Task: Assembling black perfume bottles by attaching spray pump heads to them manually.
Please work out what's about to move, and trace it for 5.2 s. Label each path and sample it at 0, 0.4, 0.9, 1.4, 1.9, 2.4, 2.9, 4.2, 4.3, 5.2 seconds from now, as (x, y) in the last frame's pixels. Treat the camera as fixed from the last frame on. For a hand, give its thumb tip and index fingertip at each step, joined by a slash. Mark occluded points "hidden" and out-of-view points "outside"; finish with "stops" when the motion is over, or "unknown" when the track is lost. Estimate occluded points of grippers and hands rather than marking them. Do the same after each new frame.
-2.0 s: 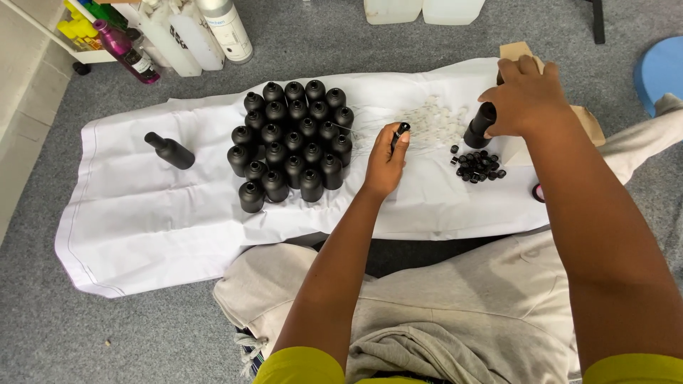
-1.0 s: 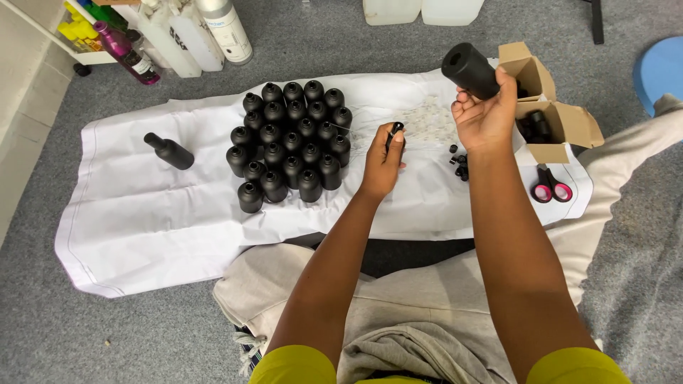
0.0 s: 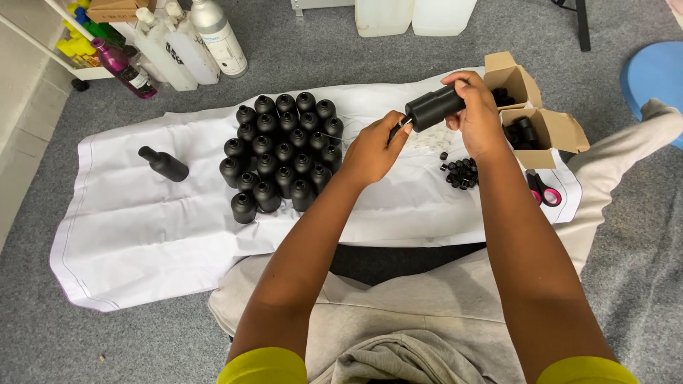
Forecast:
black cylindrical pressing tool: (438, 106) (436, 108) (436, 129) (436, 138) stops
left hand: (406, 125)/(406, 131) (405, 128)/(401, 132) (384, 153)/(387, 132) (376, 143)/(381, 139) (381, 138)/(383, 135) (383, 134)/(384, 134) (383, 127)/(386, 129) (381, 132)/(382, 131) (381, 131)/(381, 131) (384, 120)/(387, 127)
right hand: (459, 83)/(445, 80) (456, 88)/(445, 83) (435, 145)/(428, 119) (423, 157)/(421, 127) (419, 154)/(421, 125) (419, 152)/(422, 124) (420, 149)/(424, 120) (417, 144)/(420, 115) (417, 142)/(420, 114) (414, 158)/(417, 131)

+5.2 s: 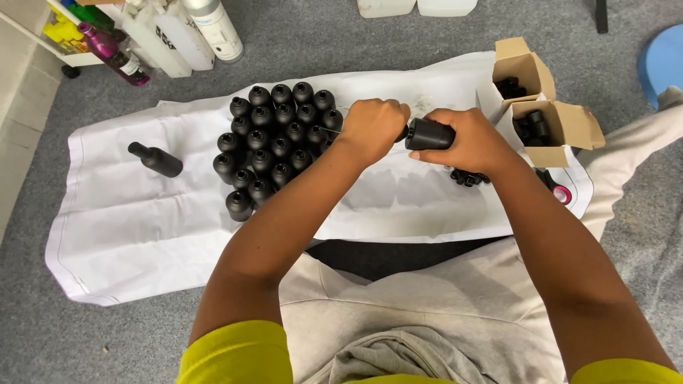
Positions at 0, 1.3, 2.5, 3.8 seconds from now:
black perfume bottle with spray pump: (396, 131) (384, 122) (394, 121) (369, 112)
black cylindrical pressing tool: (439, 135) (443, 131) (444, 136) (429, 117)
left hand: (386, 117)/(390, 124) (389, 144)/(398, 112) (396, 87)/(392, 117) (367, 84)/(374, 104)
right hand: (418, 158)/(422, 129) (421, 156)/(425, 124) (422, 156)/(431, 125) (411, 136)/(421, 108)

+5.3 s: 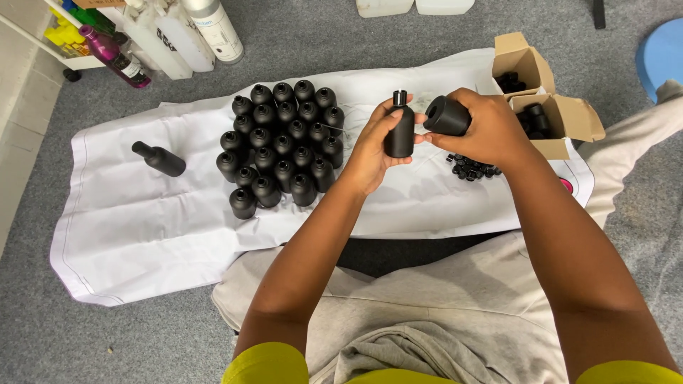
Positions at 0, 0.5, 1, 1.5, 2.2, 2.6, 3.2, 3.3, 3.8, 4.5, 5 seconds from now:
black perfume bottle with spray pump: (399, 130) (402, 135) (384, 117) (384, 120) (385, 123) (388, 124) (391, 122) (388, 122) (383, 111) (381, 110) (387, 114)
black cylindrical pressing tool: (455, 117) (458, 118) (444, 114) (433, 120) (430, 123) (431, 124) (441, 121) (444, 119) (453, 109) (441, 112) (435, 117)
left hand: (399, 111)/(409, 97) (425, 142)/(421, 113) (383, 127)/(387, 103) (376, 126)/(387, 99) (367, 125)/(373, 117) (368, 125)/(377, 117) (374, 128)/(384, 117) (372, 129)/(382, 117) (394, 134)/(385, 107) (396, 122)/(389, 110) (401, 138)/(396, 109)
right hand: (434, 139)/(448, 110) (438, 138)/(450, 109) (427, 127)/(436, 98) (420, 137)/(428, 105) (418, 137)/(424, 107) (416, 141)/(425, 109) (428, 139)/(434, 107) (435, 134)/(440, 102) (428, 136)/(448, 95) (425, 138)/(429, 97) (423, 131)/(430, 98)

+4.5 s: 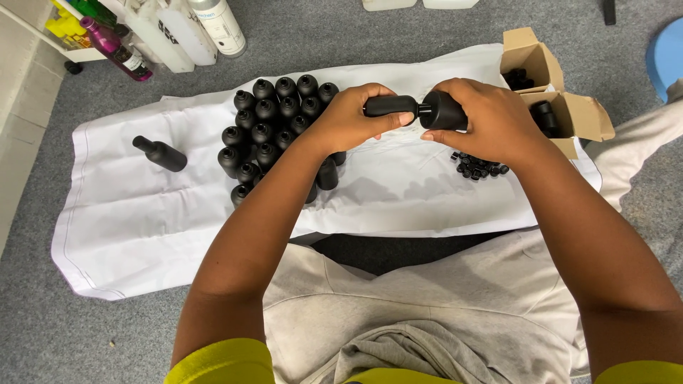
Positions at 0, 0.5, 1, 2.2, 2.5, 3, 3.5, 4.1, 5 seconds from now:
black perfume bottle with spray pump: (390, 108) (395, 112) (401, 114) (408, 126) (432, 134) (420, 123) (418, 131) (416, 146) (408, 140)
black cylindrical pressing tool: (450, 111) (444, 115) (442, 119) (473, 106) (470, 90) (452, 66) (449, 80) (504, 74) (494, 83)
left hand: (405, 120)/(398, 108) (410, 137)/(404, 107) (398, 133)/(406, 110) (424, 144)/(419, 125) (448, 151)/(446, 143) (435, 138)/(434, 124) (433, 146)/(424, 126) (429, 157)/(433, 133) (424, 146)/(426, 125)
right hand: (433, 138)/(438, 95) (431, 130)/(439, 96) (423, 130)/(435, 104) (481, 98)/(483, 75) (491, 46)/(493, 33) (450, 36)/(460, 17) (443, 52)/(463, 39) (521, 52)/(537, 26) (488, 76)/(509, 48)

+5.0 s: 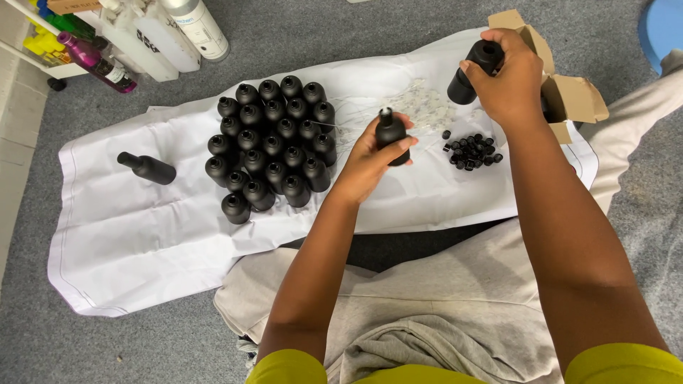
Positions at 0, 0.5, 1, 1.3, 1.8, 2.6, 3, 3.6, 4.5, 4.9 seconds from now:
black perfume bottle with spray pump: (392, 138) (390, 144) (389, 144) (387, 139) (382, 132) (380, 130) (381, 130) (383, 133) stops
black cylindrical pressing tool: (475, 73) (465, 67) (453, 65) (450, 72) (459, 70) stops
left hand: (408, 143)/(408, 121) (408, 154)/(398, 123) (406, 155)/(390, 121) (401, 150)/(385, 124) (390, 140)/(371, 109) (373, 126)/(372, 111) (369, 125)/(371, 113) (381, 128)/(374, 115) (402, 143)/(381, 123) (403, 142)/(381, 123)
right hand: (468, 66)/(486, 35) (460, 66)/(467, 34) (456, 72)/(454, 39) (453, 73)/(455, 43) (428, 74)/(422, 68) (398, 95)/(384, 97) (399, 98)/(386, 101) (390, 107)/(385, 105) (387, 122)/(381, 108) (424, 107)/(411, 104)

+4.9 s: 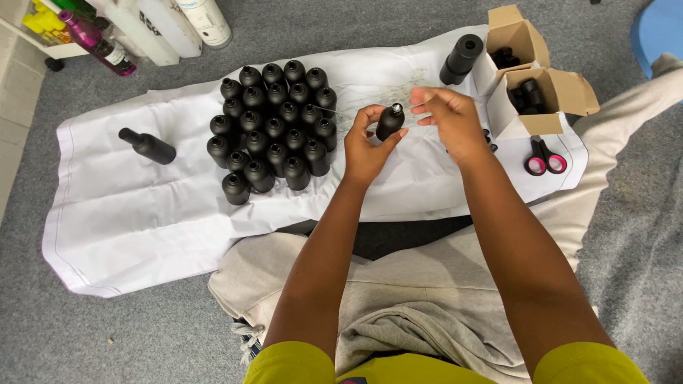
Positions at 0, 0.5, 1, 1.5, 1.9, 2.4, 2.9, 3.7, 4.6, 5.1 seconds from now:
left hand: (406, 131)/(385, 111) (399, 129)/(380, 112) (404, 130)/(387, 106) (382, 115)/(394, 114) (365, 109)/(394, 121) (407, 131)/(394, 110) (389, 117)/(394, 110) (377, 113)/(396, 121) (387, 119)/(390, 107) (393, 120)/(388, 98)
right hand: (428, 96)/(416, 92) (398, 129)/(397, 106) (415, 103)/(410, 92) (416, 103)/(411, 92) (408, 97)/(401, 89) (418, 85)/(423, 110) (425, 85)/(415, 93) (411, 92)/(404, 92) (413, 88)/(402, 98) (416, 98)/(405, 97)

